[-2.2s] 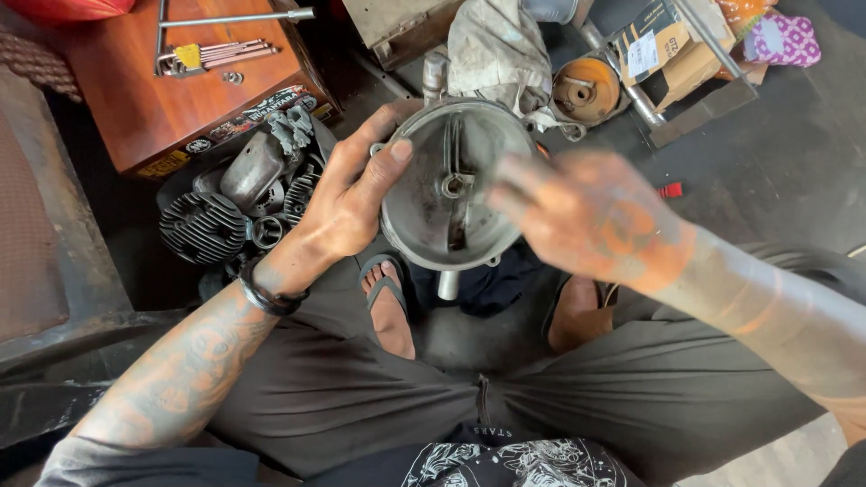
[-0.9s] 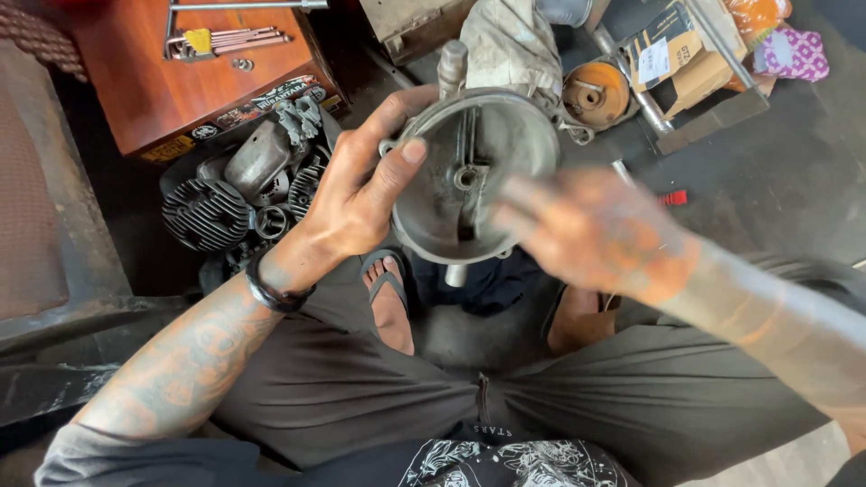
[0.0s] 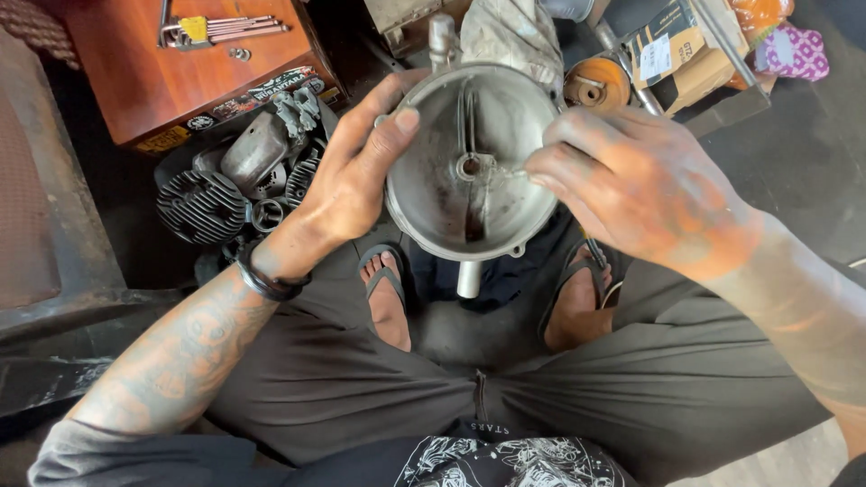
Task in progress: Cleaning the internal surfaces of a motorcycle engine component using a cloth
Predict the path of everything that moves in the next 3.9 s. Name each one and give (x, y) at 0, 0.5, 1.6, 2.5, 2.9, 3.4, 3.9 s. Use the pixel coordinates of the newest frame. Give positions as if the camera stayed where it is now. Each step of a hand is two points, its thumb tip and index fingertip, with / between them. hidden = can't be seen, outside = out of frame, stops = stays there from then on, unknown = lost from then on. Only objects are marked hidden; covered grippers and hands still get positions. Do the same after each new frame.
round silver metal engine cover: (472, 162) (485, 191) (490, 209) (486, 206) (486, 208) (487, 211) (479, 207)
small gray scrubbing piece: (514, 170) (515, 153) (496, 162) (499, 150) (500, 147) (497, 154) (487, 181)
left hand: (414, 112)/(445, 84) (445, 150)/(470, 106) (451, 144)/(457, 126) (444, 140)/(460, 126) (441, 141)/(457, 124) (443, 145)/(446, 124) (434, 141)/(449, 126)
right hand: (528, 174)/(544, 169) (525, 150)/(527, 150) (521, 160)/(509, 167) (534, 144)/(534, 161) (526, 142)/(543, 169) (529, 153)/(531, 169) (506, 177)/(522, 190)

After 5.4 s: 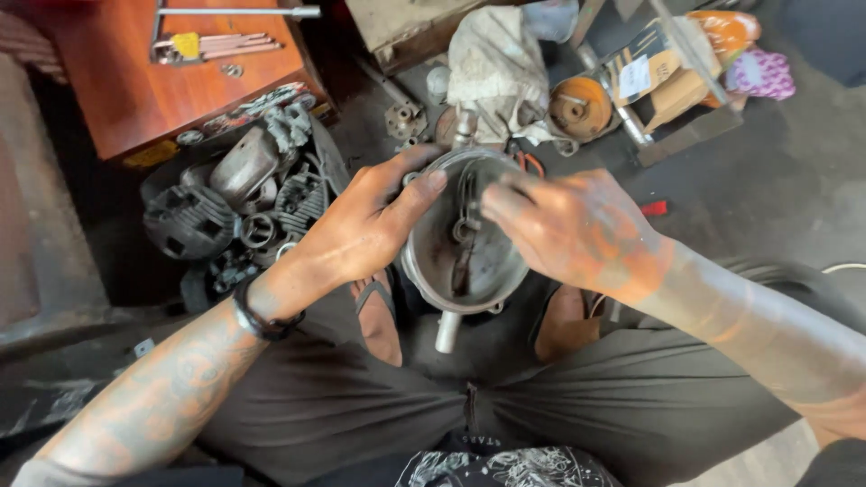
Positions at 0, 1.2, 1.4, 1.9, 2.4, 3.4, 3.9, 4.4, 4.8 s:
left hand: (439, 174)/(445, 156) (423, 178)/(426, 167) (429, 183)/(438, 178) (421, 174)/(435, 180) (432, 173)/(449, 181) (432, 177)/(438, 169) (432, 185)/(440, 177) (429, 183)/(430, 173) (435, 183)/(441, 174)
right hand: (488, 206)/(509, 209) (501, 184)/(478, 172) (480, 229)/(450, 210) (477, 236)/(447, 219) (488, 212)/(466, 203) (489, 206)/(468, 199) (475, 256)/(442, 238) (481, 248)/(449, 236) (488, 205)/(475, 199)

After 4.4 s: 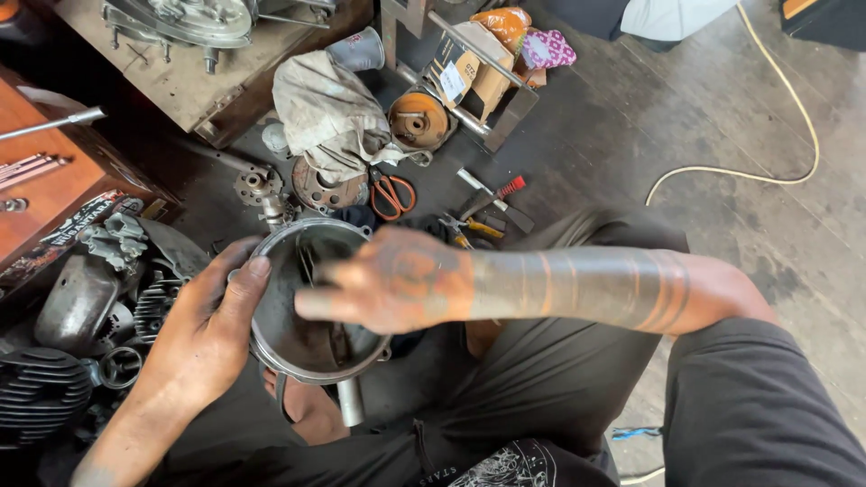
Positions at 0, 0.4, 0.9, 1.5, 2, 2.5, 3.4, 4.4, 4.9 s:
right hand: (345, 297)/(307, 300) (332, 255)/(315, 255) (341, 303)/(311, 309) (345, 318)/(313, 325) (327, 262)/(312, 264) (318, 263)/(308, 259) (326, 247)/(316, 250) (324, 291)/(321, 290) (322, 252)/(320, 251)

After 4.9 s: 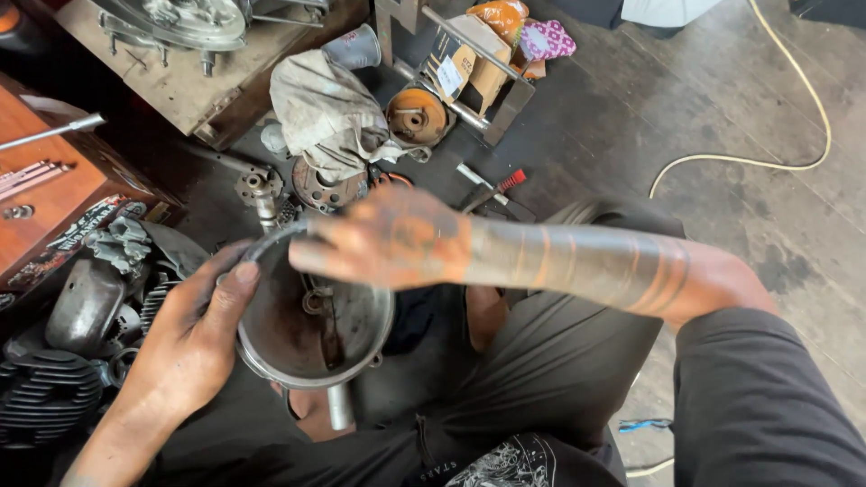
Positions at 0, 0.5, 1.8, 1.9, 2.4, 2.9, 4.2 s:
left hand: (249, 266)/(274, 246) (245, 267)/(260, 247) (267, 257)/(274, 222) (263, 267)/(275, 227) (270, 301)/(273, 221) (270, 299)/(277, 236) (263, 295)/(279, 238)
right hand: (314, 247)/(312, 247) (320, 319)/(307, 327) (330, 263)/(341, 268) (348, 281)/(343, 295) (346, 270)/(352, 285) (343, 235)/(351, 252) (345, 284)/(340, 284)

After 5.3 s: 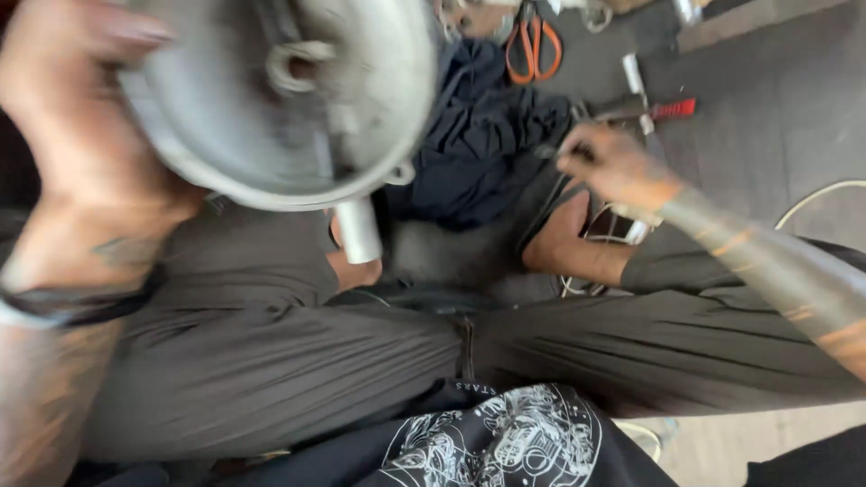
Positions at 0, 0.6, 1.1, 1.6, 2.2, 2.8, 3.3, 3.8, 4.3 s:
round silver metal engine cover: (284, 70) hidden hidden hidden (402, 242) (388, 211) (406, 213) (410, 225) (421, 254)
dark navy cloth: (474, 135) (474, 135) (462, 131) (458, 194) outside (326, 291) (356, 271) (332, 270) (303, 350)
small gray scrubbing piece: (552, 153) (598, 61) hidden hidden hidden hidden hidden hidden hidden
right hand: (563, 159)/(563, 160) (594, 79)/(599, 62) (550, 129)/(550, 127) (642, 75)/(625, 36) (402, 283)/(382, 263) (376, 300)/(353, 250) (422, 265)/(410, 233) (420, 239)/(407, 234) (415, 241)/(415, 238)

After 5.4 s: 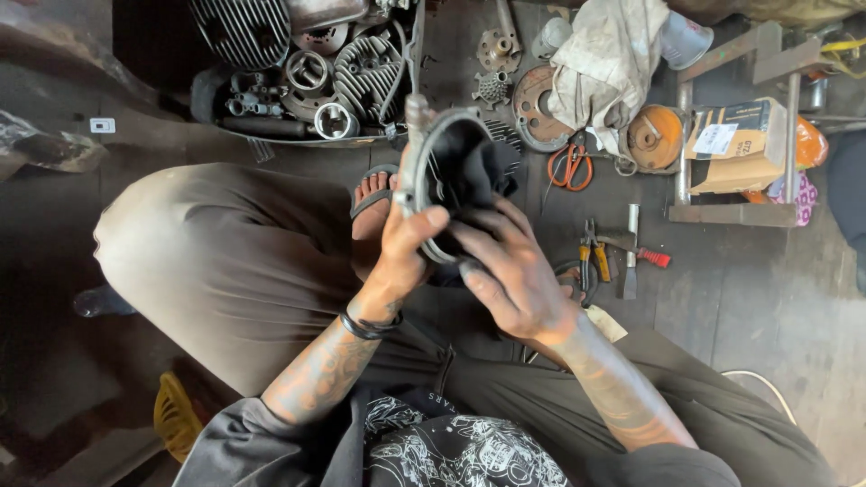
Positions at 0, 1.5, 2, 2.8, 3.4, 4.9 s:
round silver metal engine cover: (447, 183) (478, 202) (473, 211) (506, 222) (469, 203) (469, 189)
dark navy cloth: (476, 179) (517, 220) (518, 201) (520, 226) (525, 222) (556, 203)
left hand: (447, 206)/(435, 136) (442, 196)/(485, 181) (446, 221)/(457, 197) (486, 227)/(511, 194) (412, 194)/(422, 172) (409, 203)/(451, 152)
right hand: (471, 270)/(449, 221) (506, 242)/(509, 224) (474, 252)/(462, 226) (527, 217)/(532, 216) (500, 273)/(483, 263) (617, 195)/(616, 149)

